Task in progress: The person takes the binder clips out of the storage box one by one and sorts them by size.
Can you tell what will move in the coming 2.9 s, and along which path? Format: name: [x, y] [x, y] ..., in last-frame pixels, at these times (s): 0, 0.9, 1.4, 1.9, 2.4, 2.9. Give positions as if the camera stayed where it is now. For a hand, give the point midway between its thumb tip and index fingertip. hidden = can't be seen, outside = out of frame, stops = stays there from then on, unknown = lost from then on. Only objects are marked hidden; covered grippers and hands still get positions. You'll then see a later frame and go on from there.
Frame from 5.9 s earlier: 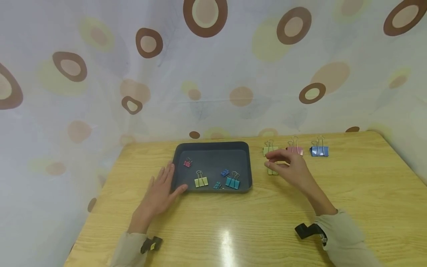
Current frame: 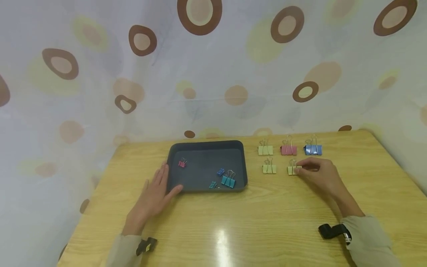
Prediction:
right hand: [298, 167] [304, 155] [292, 157] [273, 164] [252, 170] [241, 174]

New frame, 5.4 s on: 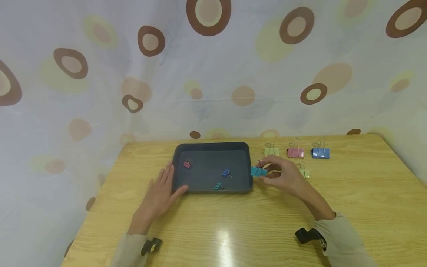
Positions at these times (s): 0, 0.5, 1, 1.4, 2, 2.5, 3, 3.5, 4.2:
medium teal binder clip: [259, 171] [274, 173] [293, 166] [319, 163] [326, 173] stops
right hand: [261, 171] [276, 172] [297, 166] [321, 163] [331, 170] [330, 170] [335, 160] [317, 157] [270, 162]

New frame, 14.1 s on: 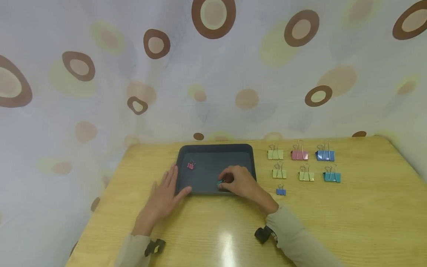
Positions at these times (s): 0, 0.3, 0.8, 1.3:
small teal binder clip: [220, 185] [223, 180] [234, 172] [249, 174]
right hand: [224, 182] [225, 177] [238, 171] [253, 172]

